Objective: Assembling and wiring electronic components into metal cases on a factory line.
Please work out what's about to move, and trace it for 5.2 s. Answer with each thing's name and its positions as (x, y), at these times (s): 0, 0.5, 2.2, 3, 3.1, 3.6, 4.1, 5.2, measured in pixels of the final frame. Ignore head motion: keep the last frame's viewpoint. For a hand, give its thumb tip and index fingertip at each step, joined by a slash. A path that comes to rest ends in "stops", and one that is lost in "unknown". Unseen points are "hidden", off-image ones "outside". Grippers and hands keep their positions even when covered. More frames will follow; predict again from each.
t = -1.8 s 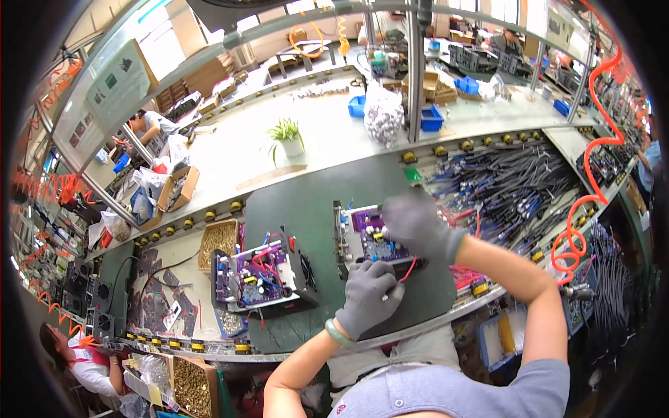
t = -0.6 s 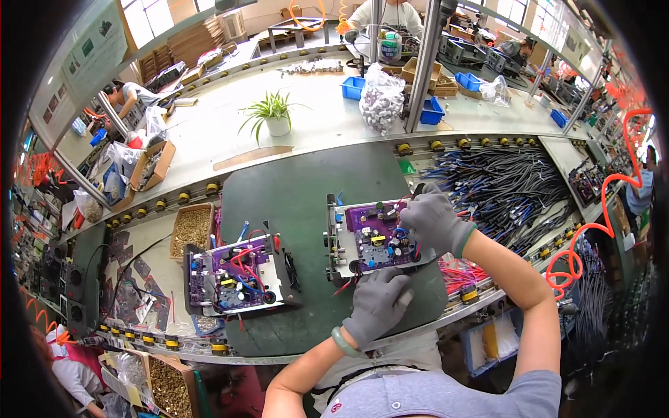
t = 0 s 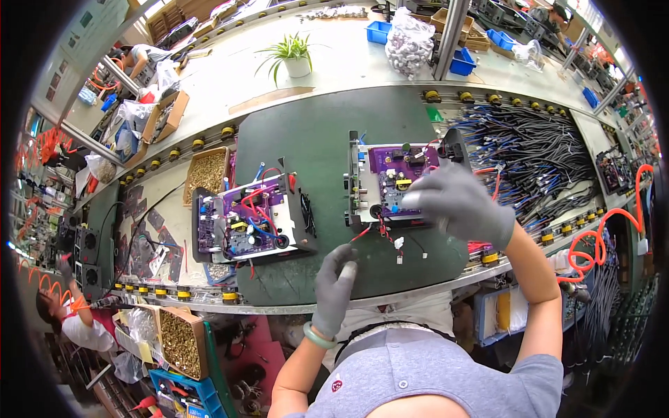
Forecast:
thin black cable with white connectors: (391, 239) (400, 234) (364, 179) (362, 176) (363, 174) (362, 172) (373, 170) (370, 171)
left hand: (357, 264)/(351, 245) (406, 235)/(416, 243) (366, 152)/(359, 155) (371, 150)/(365, 155) (370, 151)/(364, 154) (367, 147)/(358, 153) (339, 148)/(339, 132) (359, 164)/(359, 153)
right hand: (425, 210)/(408, 204) (388, 215)/(384, 207) (370, 204)/(370, 195) (367, 209)/(364, 184) (371, 205)/(368, 178) (362, 204)/(368, 195) (363, 165)/(360, 175) (367, 164)/(364, 166)

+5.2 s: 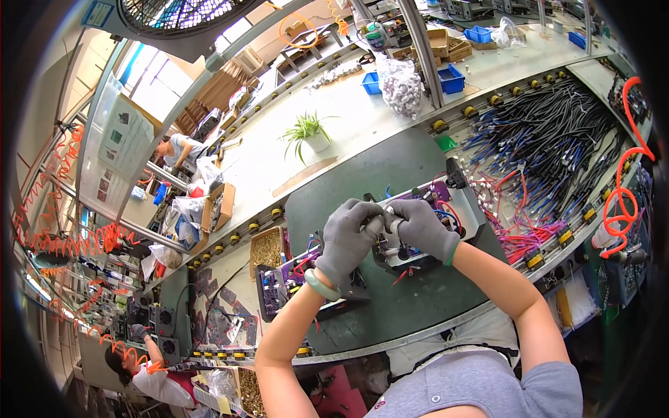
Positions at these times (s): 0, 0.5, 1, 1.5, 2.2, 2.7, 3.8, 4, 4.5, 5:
metal case with purple circuit board: (423, 222) (422, 220) (424, 221) (425, 220) (428, 220) (422, 225) (423, 224) (423, 223) (437, 225) (454, 216)
thin black cable with white connectors: (387, 223) (396, 229) (400, 232) (401, 233) (397, 227) (393, 235) (387, 232) (414, 244) stops
left hand: (378, 219)/(376, 210) (370, 217)/(366, 209) (379, 234)/(384, 228) (379, 230)/(377, 224) (382, 203)/(378, 202) (375, 227)/(380, 226) (376, 229)/(380, 229) (376, 226)/(378, 232) (347, 248)/(338, 232) (306, 318)/(303, 318)
right hand: (386, 217)/(386, 218) (386, 211)/(387, 211) (388, 219)/(390, 223) (392, 213)/(402, 213) (392, 214)/(395, 208) (397, 220)/(397, 217) (389, 229)/(392, 221) (404, 218)/(400, 209) (477, 179)/(456, 166) (496, 171)/(477, 160)

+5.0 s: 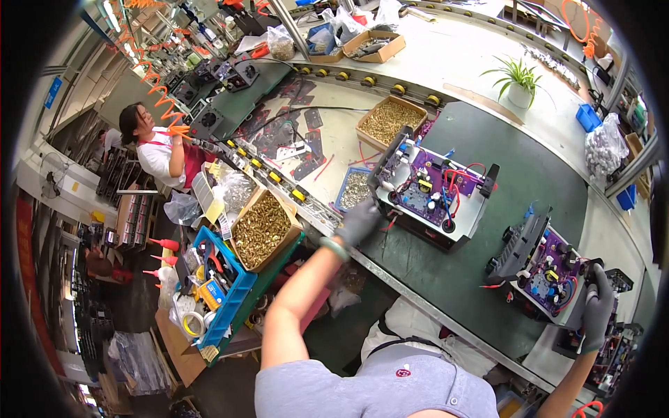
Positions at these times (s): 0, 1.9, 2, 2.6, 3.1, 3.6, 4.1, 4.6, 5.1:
red wire with pink terminals: (324, 167) (346, 119) (363, 82) (608, 306) (607, 271) (586, 262) (586, 268) stops
left hand: (377, 206)/(372, 203) (351, 117)/(354, 127) (364, 101)/(368, 102) (578, 298)/(578, 288) (569, 256)/(572, 250) (556, 271)/(557, 266) stops
right hand: (595, 290)/(597, 267) (589, 290)/(602, 274) (592, 279)/(606, 265) (594, 296)/(590, 293) (571, 289)/(578, 284) (564, 286)/(569, 281) (566, 285)/(572, 283) (560, 289)/(562, 287) (563, 281)/(564, 278)

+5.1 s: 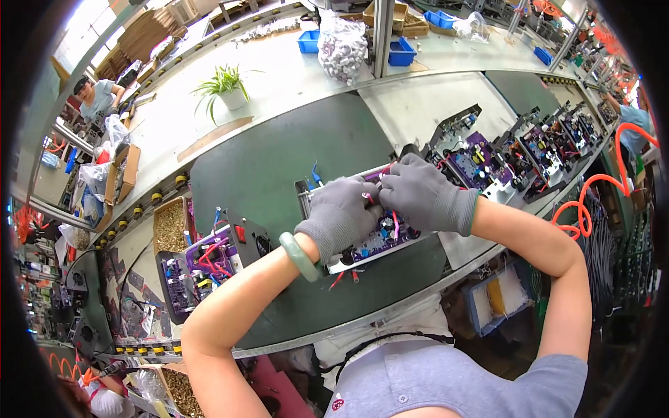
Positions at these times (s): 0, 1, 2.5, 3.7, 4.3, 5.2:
red wire with pink terminals: (374, 199) (383, 184) (400, 173) (393, 174) stops
left hand: (380, 208)/(374, 202) (372, 208)/(375, 195) (398, 182)/(391, 181) (385, 181)/(383, 178) (392, 185)/(388, 182) (389, 182)/(381, 183)
right hand: (394, 201)/(392, 198) (389, 192)/(396, 185) (428, 182)/(419, 162) (419, 182)/(412, 168) (412, 181)/(409, 163) (420, 185)/(416, 160)

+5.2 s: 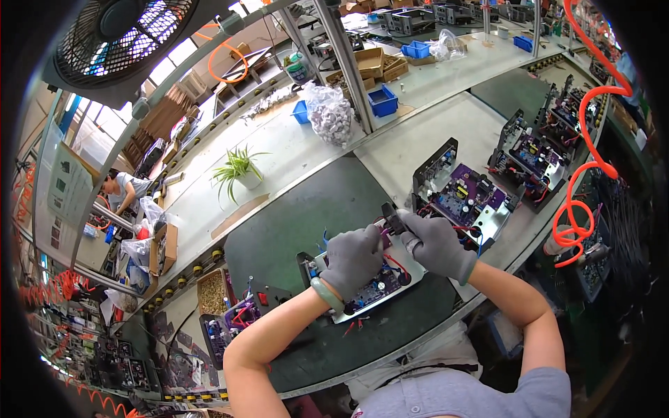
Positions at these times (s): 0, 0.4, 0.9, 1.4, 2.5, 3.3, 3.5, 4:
red wire with pink terminals: (380, 234) (383, 232) (381, 235) (385, 236) (366, 249) stops
thin black cable with white connectors: hidden hidden hidden hidden (430, 216) (438, 230) (402, 289) (386, 303)
left hand: (379, 238)/(372, 240) (382, 237)/(375, 239) (374, 234)/(369, 233) (379, 237)/(376, 236) (312, 284)/(310, 264) (374, 305)/(374, 285) (382, 285)/(395, 270) (375, 303)/(377, 289)
right hand: (406, 234)/(399, 212) (406, 235)/(398, 213) (405, 236)/(398, 211) (404, 238)/(399, 213) (431, 239)/(425, 230) (455, 248)/(451, 239) (410, 311)/(412, 296) (386, 294)/(383, 280)

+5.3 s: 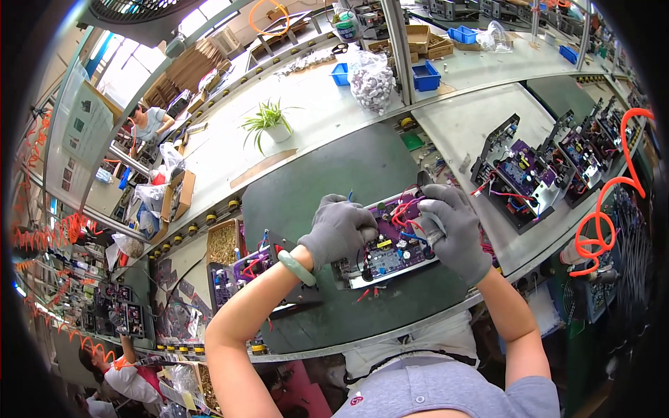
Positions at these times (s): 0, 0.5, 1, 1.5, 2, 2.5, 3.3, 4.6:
metal case with purple circuit board: (389, 238) (388, 239) (387, 238) (394, 236) (392, 234) (391, 233) (378, 221) (382, 222)
thin black cable with white connectors: (366, 242) (363, 248) (360, 242) (350, 240) (357, 239) (356, 237) (350, 233) (350, 233)
left hand: (370, 235)/(370, 231) (373, 235)/(370, 234) (368, 224)/(353, 220) (341, 233)/(338, 227) (337, 234)/(329, 221) (342, 240)/(332, 230) (326, 225)/(330, 222) (298, 246)/(298, 238)
right hand: (425, 220)/(425, 205) (424, 221)/(426, 208) (422, 222)/(422, 211) (348, 235)/(344, 225) (359, 219)/(357, 217) (355, 221)/(355, 218) (402, 275)/(405, 271) (473, 201)/(473, 201)

